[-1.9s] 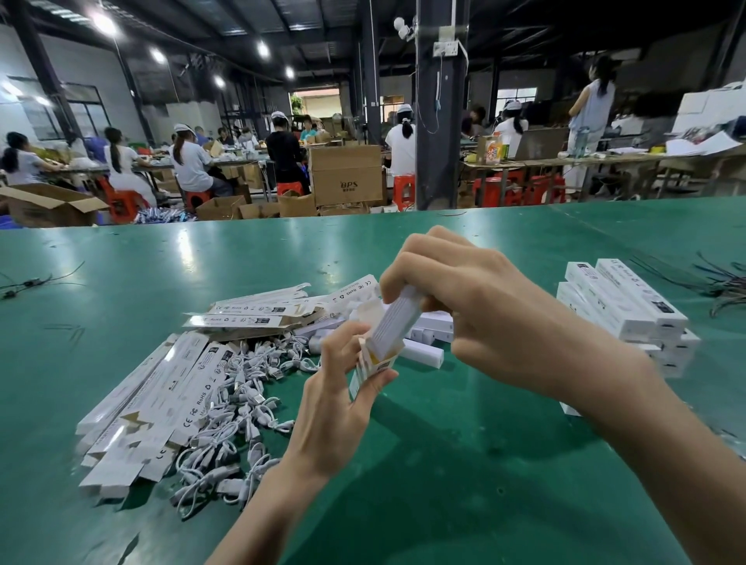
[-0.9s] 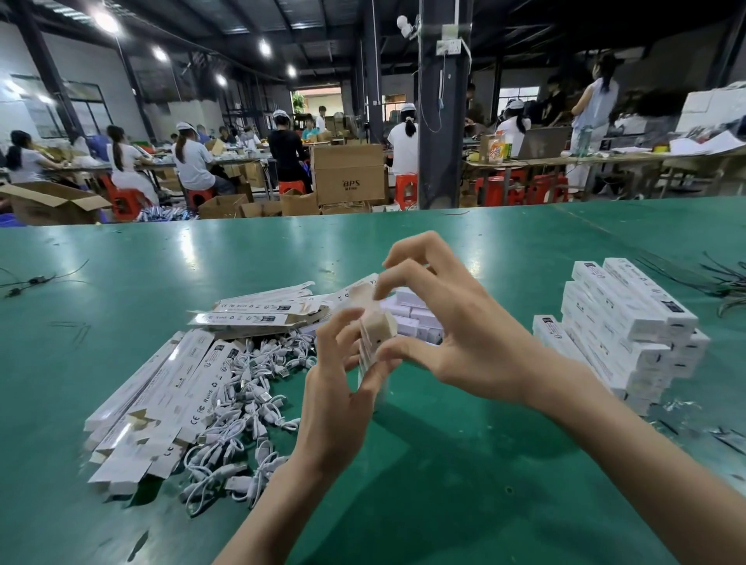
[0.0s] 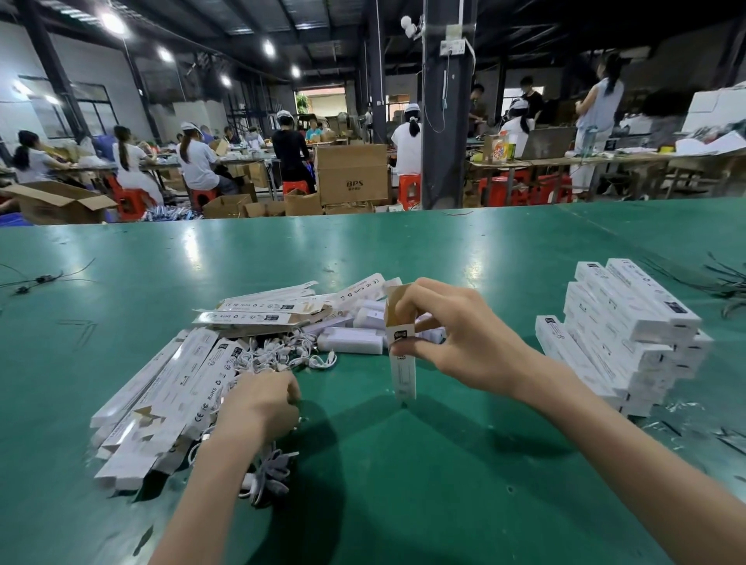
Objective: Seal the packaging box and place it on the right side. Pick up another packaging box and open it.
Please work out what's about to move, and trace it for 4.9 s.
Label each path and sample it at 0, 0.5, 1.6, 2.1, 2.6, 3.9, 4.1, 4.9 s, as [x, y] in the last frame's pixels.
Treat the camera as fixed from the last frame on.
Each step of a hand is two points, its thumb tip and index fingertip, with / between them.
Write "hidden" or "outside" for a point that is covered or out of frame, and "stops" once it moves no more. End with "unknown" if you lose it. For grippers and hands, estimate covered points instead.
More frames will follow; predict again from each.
long white packaging box: [402, 353] [399, 357] [388, 348] [388, 342] [387, 338] [387, 355] [376, 377] [378, 391]
coiled white cable: hidden [302, 337] [347, 318] [367, 331] hidden hidden hidden hidden
left hand: [278, 407]/[299, 397] [323, 334]/[315, 336] [357, 324]/[359, 291] [373, 340]/[369, 316] [353, 359]/[375, 324] [388, 346]/[376, 319] [378, 335]/[370, 307] [371, 333]/[374, 321]
right hand: [391, 349]/[399, 332] [390, 353]/[400, 338] [377, 358]/[386, 321] [377, 355]/[389, 317] [381, 353]/[393, 318] [380, 350]/[384, 312] [374, 340]/[378, 311] [363, 356]/[374, 322]

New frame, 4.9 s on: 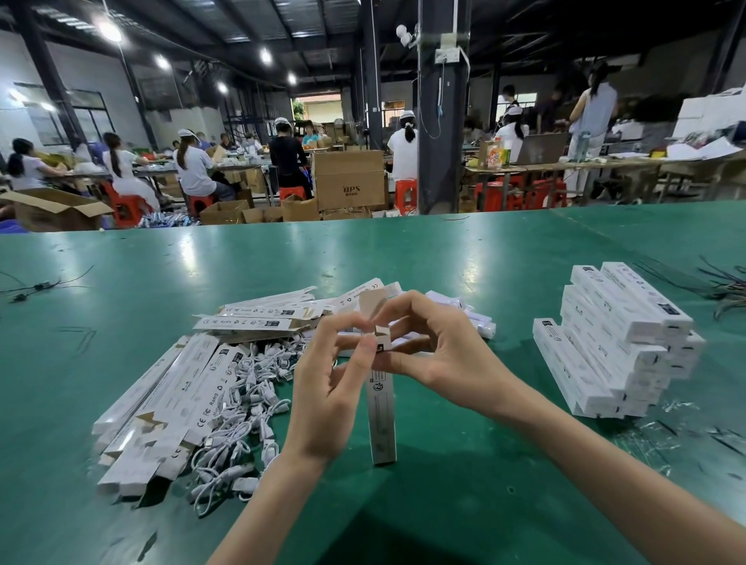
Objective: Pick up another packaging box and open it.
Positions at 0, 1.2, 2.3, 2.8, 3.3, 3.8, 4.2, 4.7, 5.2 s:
long white packaging box: [381, 394] [382, 394] [453, 319] [550, 326] [559, 322] [556, 320] [554, 325] [568, 324] [577, 339]
left hand: [374, 337]/[377, 325] [385, 336]/[361, 314] [398, 387]/[381, 340] [398, 396]/[410, 377] [397, 397]/[411, 378] [396, 396]/[410, 373] [395, 395]/[410, 369] [390, 382]/[402, 360] [285, 276]/[301, 267]
right hand: [366, 360]/[376, 326] [382, 325]/[382, 324] [469, 325]/[455, 319] [548, 359]/[545, 353] [546, 365]/[556, 340] [554, 360]/[548, 351] [539, 361]/[533, 359] [544, 370]/[539, 364] [447, 407]/[436, 395]

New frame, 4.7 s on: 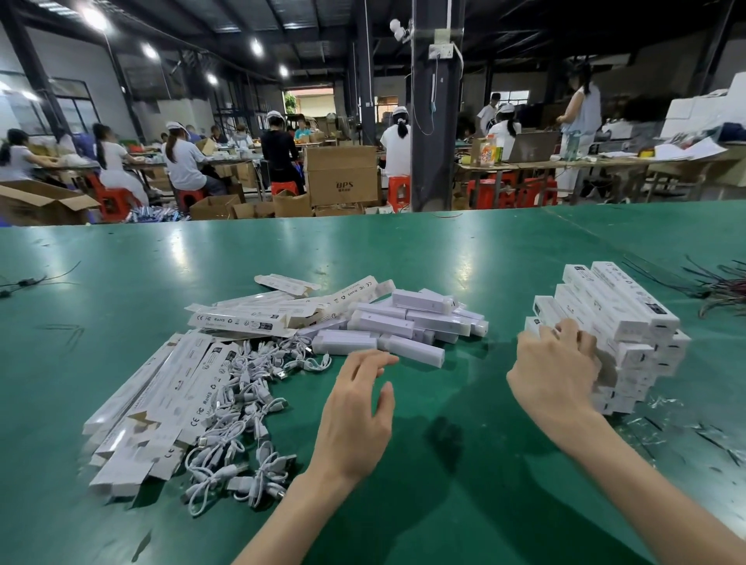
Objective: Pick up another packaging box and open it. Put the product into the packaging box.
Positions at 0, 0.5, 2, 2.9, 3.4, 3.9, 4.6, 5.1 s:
long white packaging box: [559, 323] [569, 338] stops
long white packaging box: [287, 284] [298, 285] [407, 360] [446, 423] [462, 455] [457, 458] [488, 466] [501, 471]
left hand: [385, 380]/[397, 358] [278, 274]/[295, 264] [395, 367]/[383, 334] [396, 372]/[374, 342] [416, 385]/[416, 363] [402, 364]/[407, 366] [396, 384]/[387, 386] [416, 388]/[411, 388]
right hand: [536, 368]/[531, 362] [441, 405]/[430, 393] [434, 382]/[431, 368] [414, 390]/[402, 344] [426, 410]/[411, 357] [419, 413]/[406, 362] [431, 418]/[398, 363] [422, 407]/[405, 374]

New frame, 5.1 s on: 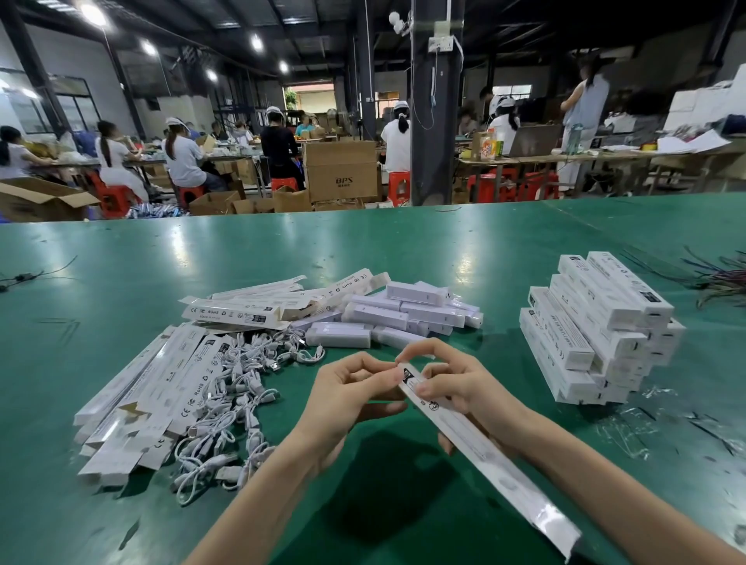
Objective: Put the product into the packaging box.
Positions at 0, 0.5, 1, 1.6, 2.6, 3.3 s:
long white packaging box: [486, 457] [427, 355] [401, 374] [359, 374] [366, 387] [391, 364]
white light bar: [397, 338] [397, 338] [397, 338] [404, 317] [405, 266] [411, 289]
left hand: [405, 376]/[401, 376] [375, 376]/[370, 357] [423, 376]/[411, 341] [369, 343]/[331, 295] [384, 351]/[362, 306] [403, 360]/[389, 312]
right hand: [411, 395]/[395, 363] [407, 367]/[405, 340] [417, 387]/[394, 327] [433, 317]/[431, 314] [455, 251]/[431, 246] [435, 265]/[389, 253]

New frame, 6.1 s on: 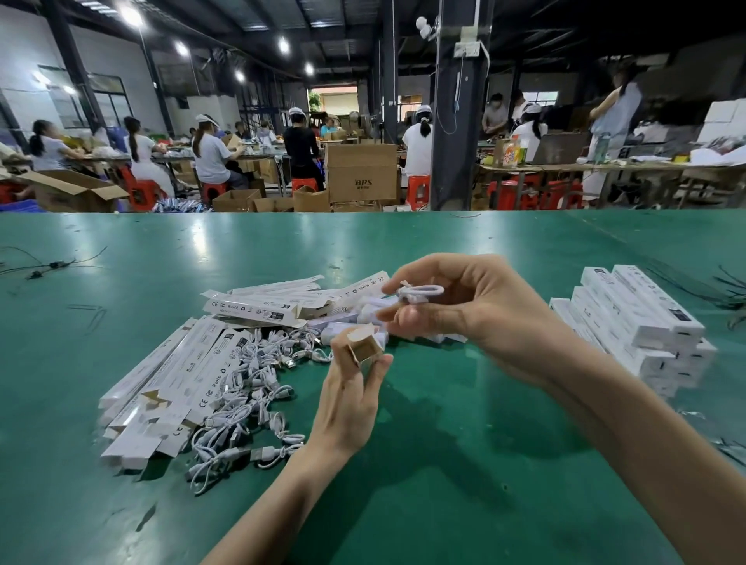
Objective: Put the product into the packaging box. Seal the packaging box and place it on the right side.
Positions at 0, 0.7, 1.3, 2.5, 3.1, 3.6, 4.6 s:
long white packaging box: [366, 352] [361, 347] [364, 337] [384, 348] [384, 343] [385, 343] [378, 344]
left hand: [388, 353]/[364, 330] [383, 349]/[364, 329] [385, 347]/[344, 284] [405, 363]/[372, 316] [400, 362]/[368, 311] [403, 367]/[376, 317] [394, 361]/[363, 309]
right hand: [400, 328]/[386, 298] [390, 311]/[368, 296] [389, 310]/[371, 301] [407, 314]/[390, 313] [423, 319]/[387, 305] [425, 325]/[397, 329] [410, 352]/[383, 339]

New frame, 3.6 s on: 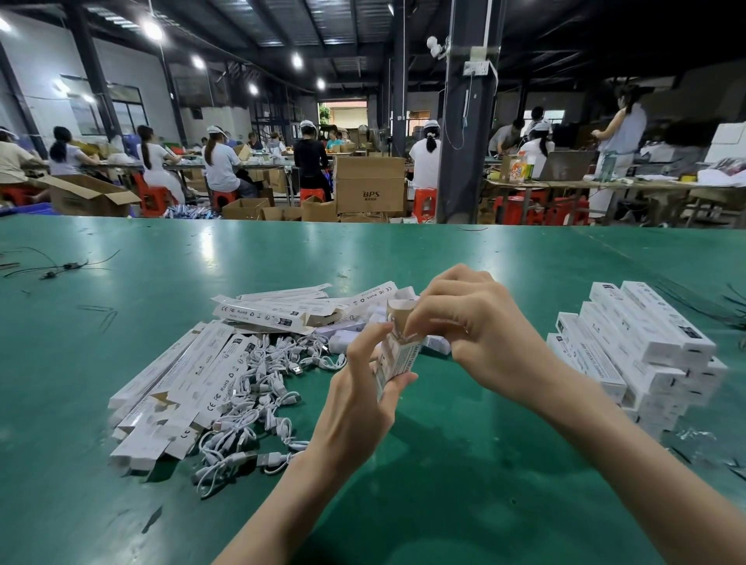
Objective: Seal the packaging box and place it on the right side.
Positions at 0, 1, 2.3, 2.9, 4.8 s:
long white packaging box: [396, 352] [390, 353] [401, 376] [398, 375] [521, 317]
left hand: [413, 376]/[388, 325] [404, 371]/[375, 317] [407, 354]/[385, 322] [394, 350]/[385, 322] [520, 300]/[512, 315]
right hand: [436, 335]/[409, 338] [422, 361]/[394, 348] [413, 332]/[397, 326] [408, 331]/[397, 322] [430, 405]/[423, 395]

